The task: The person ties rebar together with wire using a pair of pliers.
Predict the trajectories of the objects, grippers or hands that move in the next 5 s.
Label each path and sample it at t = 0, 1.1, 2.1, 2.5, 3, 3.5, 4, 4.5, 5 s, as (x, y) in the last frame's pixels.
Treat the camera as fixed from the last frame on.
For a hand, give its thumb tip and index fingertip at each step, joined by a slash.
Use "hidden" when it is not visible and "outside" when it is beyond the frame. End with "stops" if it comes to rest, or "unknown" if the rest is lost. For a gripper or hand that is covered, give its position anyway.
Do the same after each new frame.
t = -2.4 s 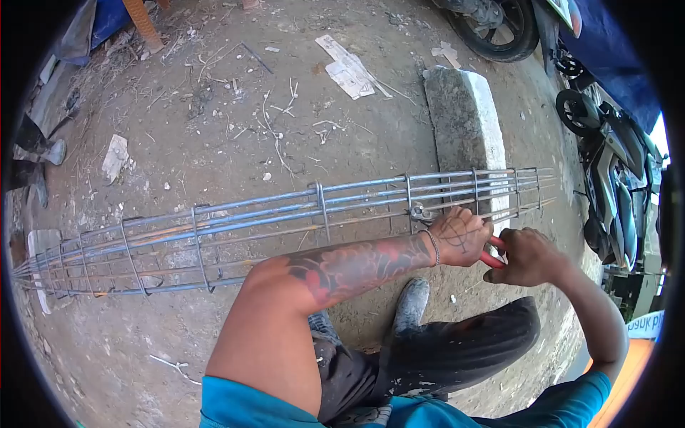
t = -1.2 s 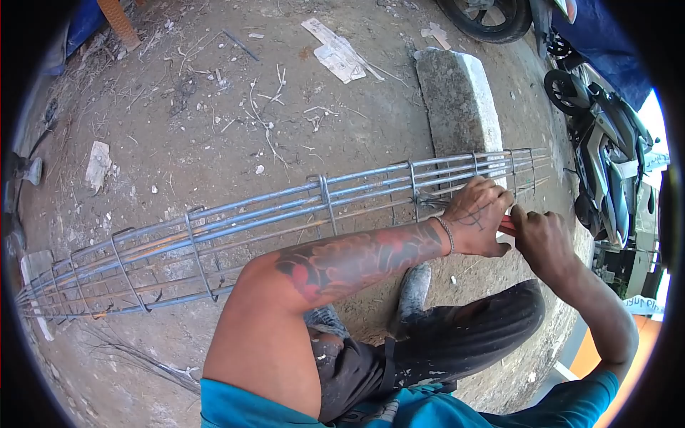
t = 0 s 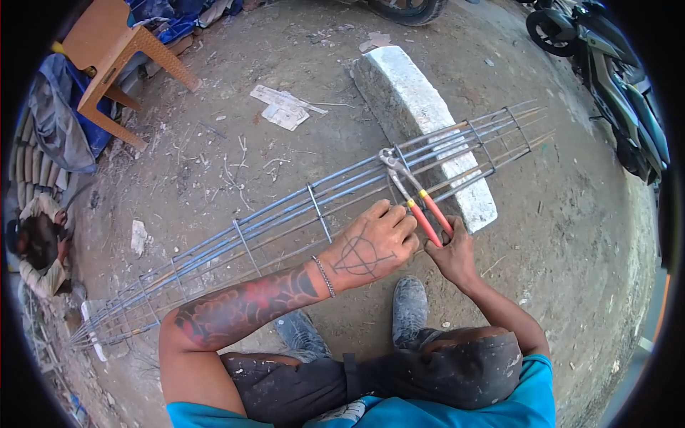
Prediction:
red-handled pliers: (415, 196) (383, 182) (378, 192) stops
thin tie wire: hidden (177, 337) (167, 271) (169, 273) (211, 242) (188, 261) (150, 268) (176, 222) (205, 271)
left hand: (398, 247)/(404, 240) (140, 337)/(136, 328) (184, 287)/(166, 260) (175, 277)/(161, 256) (237, 282)/(222, 226) (201, 279)/(191, 237) (107, 279)/(143, 252) (153, 249)/(154, 234) (161, 276)/(172, 252)
right hand: (431, 247)/(447, 223) (399, 237)/(403, 214) (242, 271)/(240, 252) (231, 287)/(233, 253) (259, 290)/(278, 234) (249, 279)/(272, 238) (167, 262)/(172, 253) (196, 207)/(199, 200) (251, 265)/(244, 260)

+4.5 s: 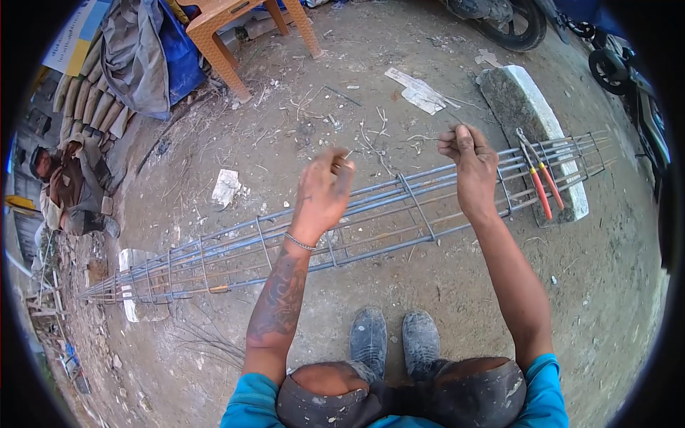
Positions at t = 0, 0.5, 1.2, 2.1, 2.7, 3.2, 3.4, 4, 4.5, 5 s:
red-handled pliers: (538, 170) (538, 170) (538, 170) (529, 197) (444, 288) (445, 294) (442, 304) (432, 303) (418, 317) (548, 169)
thin tie wire: (412, 139) (441, 196) (428, 278) (300, 204) (295, 189) (302, 187) (311, 190) (406, 253) (397, 232) (388, 229)
left hand: (354, 164)/(345, 152) (404, 185)/(409, 166) (419, 232)/(431, 242) (381, 238)/(374, 233) (381, 247)/(374, 243) (386, 252)/(379, 249) (389, 266)/(384, 259) (392, 253)/(386, 239) (388, 228)/(374, 222) (379, 234)/(372, 229)
right hand: (462, 127)/(447, 126) (481, 199)/(468, 196) (432, 291)/(420, 302) (527, 218)/(521, 214) (461, 310)/(448, 306) (467, 302)/(461, 317) (461, 303)/(452, 328) (432, 360)/(448, 352) (411, 358)/(424, 344) (548, 193)/(559, 183)

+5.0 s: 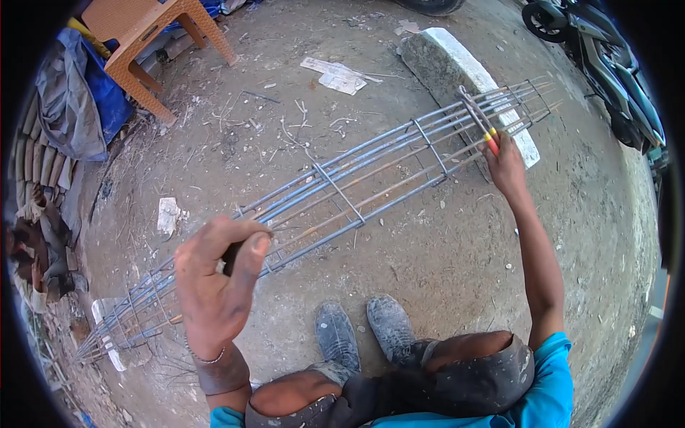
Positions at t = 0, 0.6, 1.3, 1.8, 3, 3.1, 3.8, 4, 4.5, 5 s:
thin tie wire: (274, 230) (388, 271) (317, 161) (323, 160) (306, 154) (309, 151) (424, 221) (403, 267) (403, 269) (376, 253)
thin tie wire: hidden hidden hidden hidden hidden hidden (397, 280) (396, 309) (394, 307) hidden
left hand: (264, 238)/(260, 233) (372, 282)/(373, 270) (329, 175)/(313, 160) (335, 171)/(322, 160) (310, 151)/(302, 154) (305, 142)/(305, 142) (392, 284)/(390, 268) (399, 317)/(400, 306) (394, 303)/(390, 309) (357, 221)/(350, 206)
right hand: (486, 147)/(497, 134) (399, 278)/(398, 268) (366, 232)/(363, 217) (361, 230)/(361, 217) (360, 232)/(364, 210) (370, 228)/(381, 199) (424, 215)/(410, 217) (407, 237)/(396, 238) (405, 230)/(397, 230) (368, 219)/(362, 223)

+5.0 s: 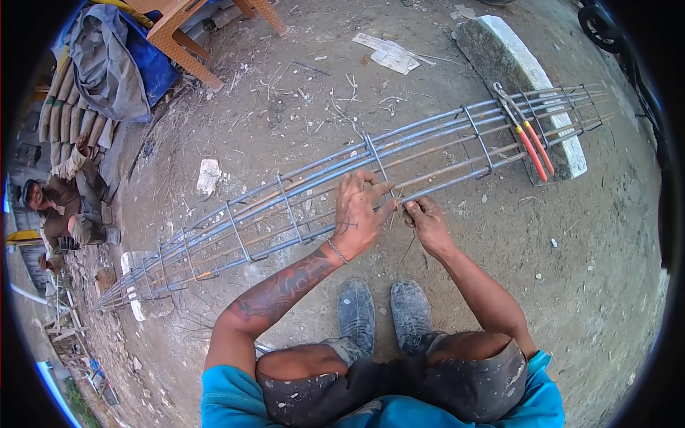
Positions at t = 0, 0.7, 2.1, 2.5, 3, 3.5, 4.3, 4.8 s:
thin tie wire: (410, 238) (403, 227) (391, 217) (391, 216) (390, 212) (397, 215) (402, 213) (394, 211)
left hand: (394, 203)/(389, 187) (390, 201)/(389, 193) (370, 208)/(375, 204) (376, 206)/(379, 209) (384, 203)/(376, 201) (391, 208)/(389, 202) (400, 224)/(398, 205) (386, 213)/(390, 204)
right hand: (406, 202)/(400, 205) (395, 212)/(397, 189) (395, 210)/(396, 197) (393, 211)/(395, 197) (390, 211)/(399, 196) (398, 212)/(398, 197) (413, 214)/(410, 199) (400, 204)/(388, 216)

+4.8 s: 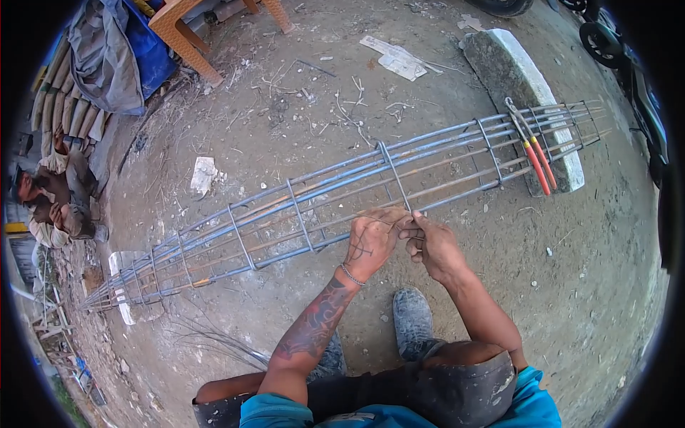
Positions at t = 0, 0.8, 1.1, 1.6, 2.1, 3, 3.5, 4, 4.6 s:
red-handled pliers: (530, 143) (530, 143) (530, 143) (524, 134) (514, 222) (436, 270) (439, 269) (455, 280) (446, 250)
thin tie wire: (407, 220) (395, 239) (396, 235) stops
left hand: (401, 223)/(405, 214) (397, 164)/(382, 140) (397, 166)/(383, 145) (390, 161)/(375, 144) (394, 164)/(375, 146) (393, 164)/(376, 154) (394, 162)/(377, 152) (456, 276)/(458, 255) (402, 167)/(376, 141)
right hand: (415, 214)/(403, 225) (410, 222)/(422, 238) (410, 228)/(424, 227) (524, 159)/(540, 146) (514, 241)/(507, 238) (435, 286)/(443, 291) (428, 299)/(443, 291) (453, 285)/(469, 259) (464, 299)/(473, 306)

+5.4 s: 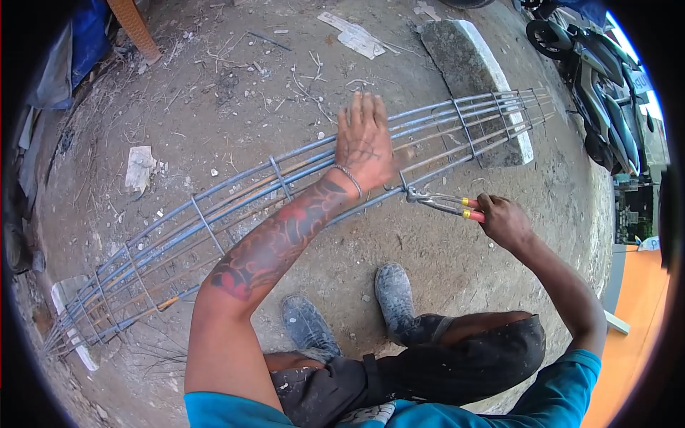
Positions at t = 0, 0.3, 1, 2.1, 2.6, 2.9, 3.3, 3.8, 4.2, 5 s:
red-handled pliers: (446, 203) (457, 223) (411, 242) (451, 249) (446, 239) (443, 262) (476, 245) (484, 164) (480, 125) (480, 125)
thin tie wire: (407, 193) (407, 193) (433, 218) (409, 222) (409, 222) (401, 247) (468, 222) (400, 109) (442, 138) (404, 117)
left hand: (404, 139)/(377, 97) (466, 244)/(470, 218) (397, 148)/(370, 110) (449, 244)/(444, 234) (451, 256)/(458, 244) (447, 256)/(449, 248) (451, 245)/(444, 216) (413, 122)/(407, 127) (447, 156)/(443, 165) (384, 120)/(370, 120)
right hand: (480, 215)/(483, 205) (478, 242)/(486, 224) (389, 283)/(394, 290) (449, 273)/(461, 259) (457, 267)/(472, 249) (449, 285)/(460, 284) (471, 287)/(490, 284) (494, 201)/(488, 197) (488, 155)/(491, 140) (423, 126)/(426, 118)

